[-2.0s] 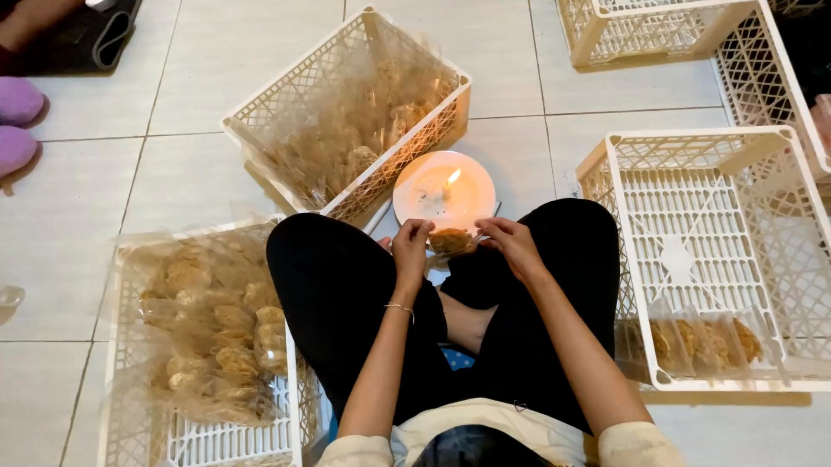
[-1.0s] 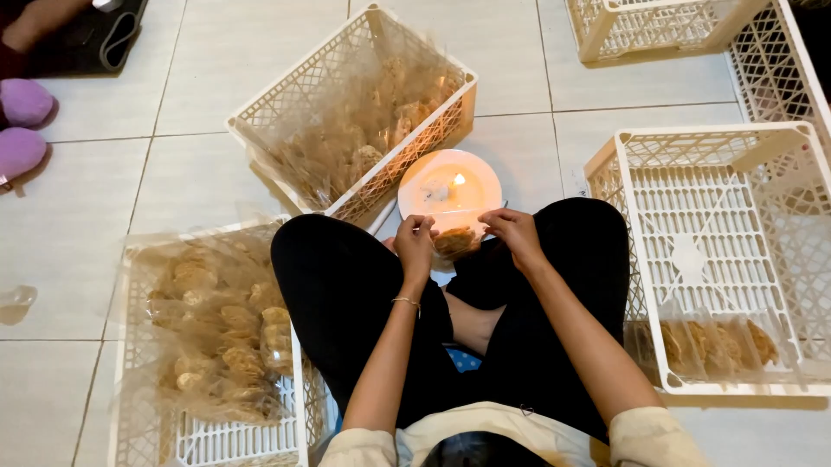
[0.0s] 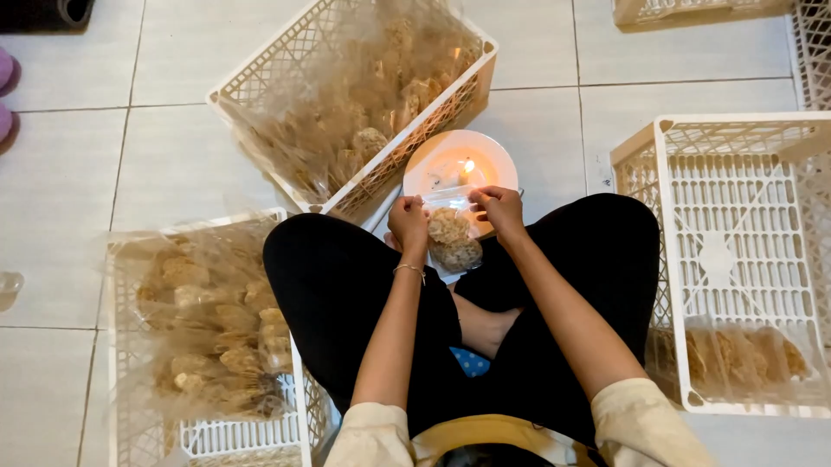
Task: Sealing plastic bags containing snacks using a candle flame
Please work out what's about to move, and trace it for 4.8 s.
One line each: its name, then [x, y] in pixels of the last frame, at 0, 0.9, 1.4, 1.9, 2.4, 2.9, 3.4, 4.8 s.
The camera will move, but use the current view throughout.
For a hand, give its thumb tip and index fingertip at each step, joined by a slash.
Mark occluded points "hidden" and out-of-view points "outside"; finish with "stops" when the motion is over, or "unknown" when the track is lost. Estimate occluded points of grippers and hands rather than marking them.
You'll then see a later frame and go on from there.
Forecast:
right hand: [471, 193]/[471, 195] [461, 187]/[461, 191] [460, 187]/[457, 190] [459, 187]/[457, 189] [458, 186]/[456, 187] [459, 186]/[456, 189] [462, 187]/[458, 191] [469, 187]/[465, 189]

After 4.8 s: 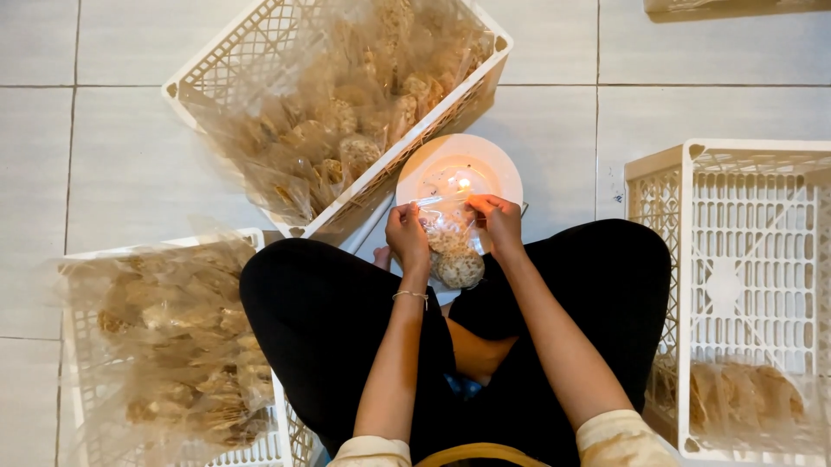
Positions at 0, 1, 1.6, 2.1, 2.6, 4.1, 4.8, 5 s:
right hand: [470, 200]/[466, 201] [474, 202]/[471, 204] [479, 209]/[477, 208] [484, 206]/[483, 203] [485, 205]/[486, 193] [488, 197]/[480, 200] [479, 197]/[475, 202] [478, 195]/[474, 200]

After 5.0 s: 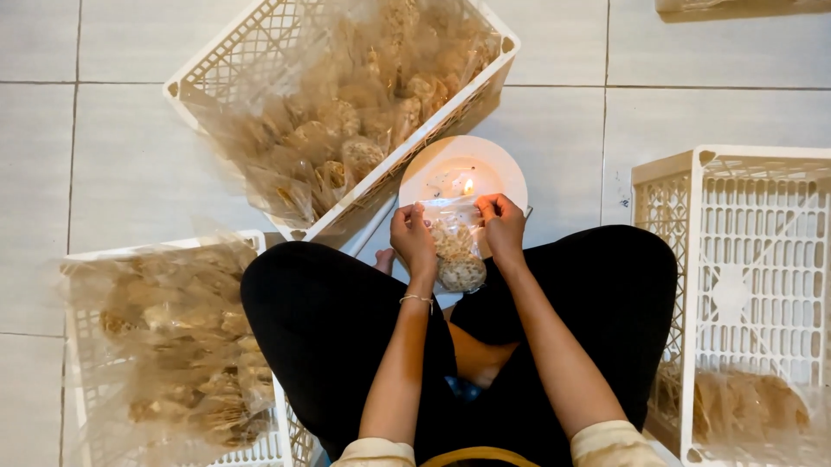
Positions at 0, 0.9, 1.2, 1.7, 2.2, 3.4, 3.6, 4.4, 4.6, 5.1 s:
left hand: [416, 207]/[418, 209] [416, 207]/[419, 211] [417, 207]/[421, 211] [420, 207]/[423, 211] [423, 207]/[427, 210] [424, 203]/[428, 205] [425, 207]/[429, 207] [438, 206]/[442, 210] stops
right hand: [481, 199]/[477, 204] [480, 198]/[475, 204] [481, 199]/[476, 204] [483, 199]/[478, 204] [487, 199]/[483, 204] [491, 205]/[485, 207] [491, 203]/[489, 203] [497, 215]/[513, 184] [492, 216]/[508, 186] [486, 220]/[498, 192]

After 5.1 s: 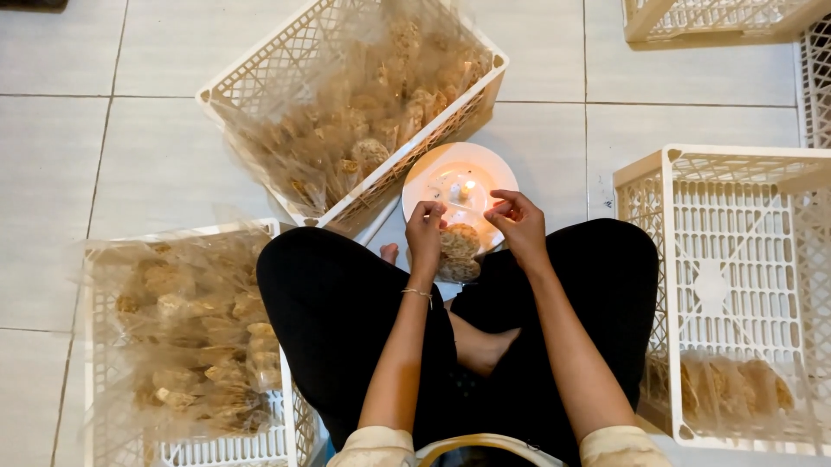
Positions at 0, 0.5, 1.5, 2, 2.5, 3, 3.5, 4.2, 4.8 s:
clear plastic bag of snacks: [461, 239] [462, 238] [453, 233] [451, 233] stops
left hand: [438, 204]/[443, 208] [441, 205]/[445, 209] [425, 204]/[427, 206] [417, 207]/[420, 208] [415, 207]/[418, 209] [416, 206]/[418, 208] [414, 206]/[416, 208] stops
right hand: [482, 215]/[492, 190] [479, 213]/[490, 194] [480, 205]/[477, 210] [471, 201]/[470, 208] [470, 199]/[468, 206] [471, 198]/[468, 205] [468, 198]/[466, 204] stops

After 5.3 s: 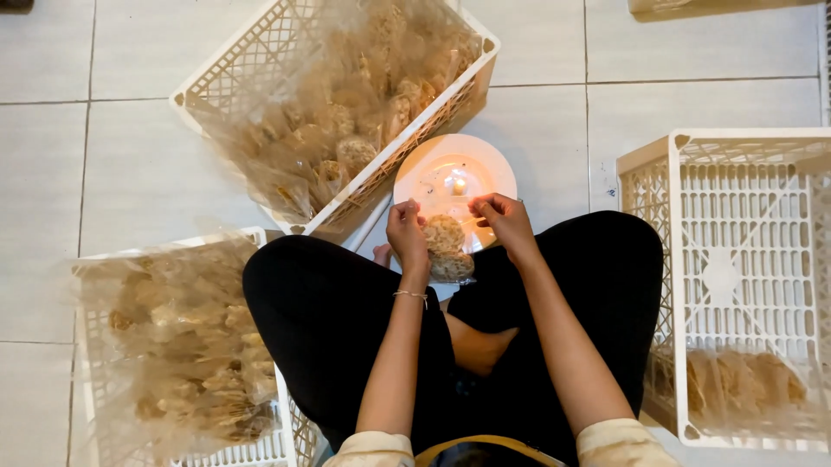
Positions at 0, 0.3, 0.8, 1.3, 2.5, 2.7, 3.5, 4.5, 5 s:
right hand: [475, 201]/[471, 205] [480, 202]/[481, 196] [484, 202]/[490, 193] [481, 208]/[492, 182] [474, 210]/[480, 188] [476, 213]/[480, 193] [474, 204]/[476, 200] [470, 198]/[468, 205] [465, 193]/[465, 201]

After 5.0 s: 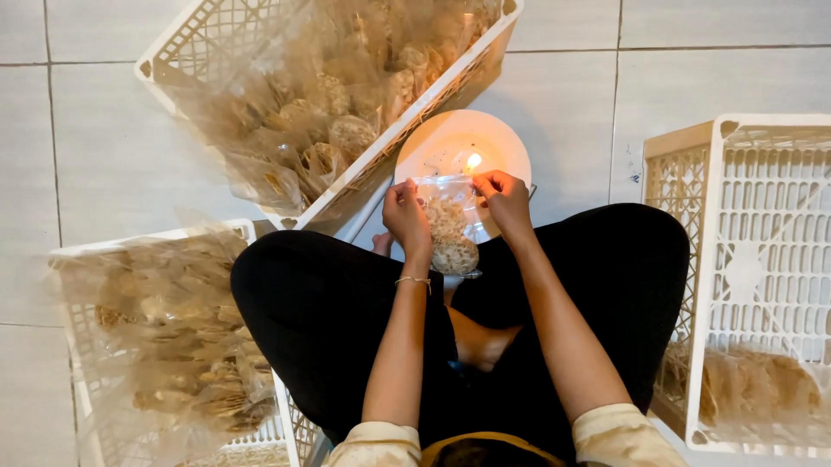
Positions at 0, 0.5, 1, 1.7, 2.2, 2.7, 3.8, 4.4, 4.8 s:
right hand: [472, 176]/[471, 184] [472, 176]/[471, 186] [472, 176]/[472, 185] [482, 180]/[479, 189] [486, 178]/[482, 188] stops

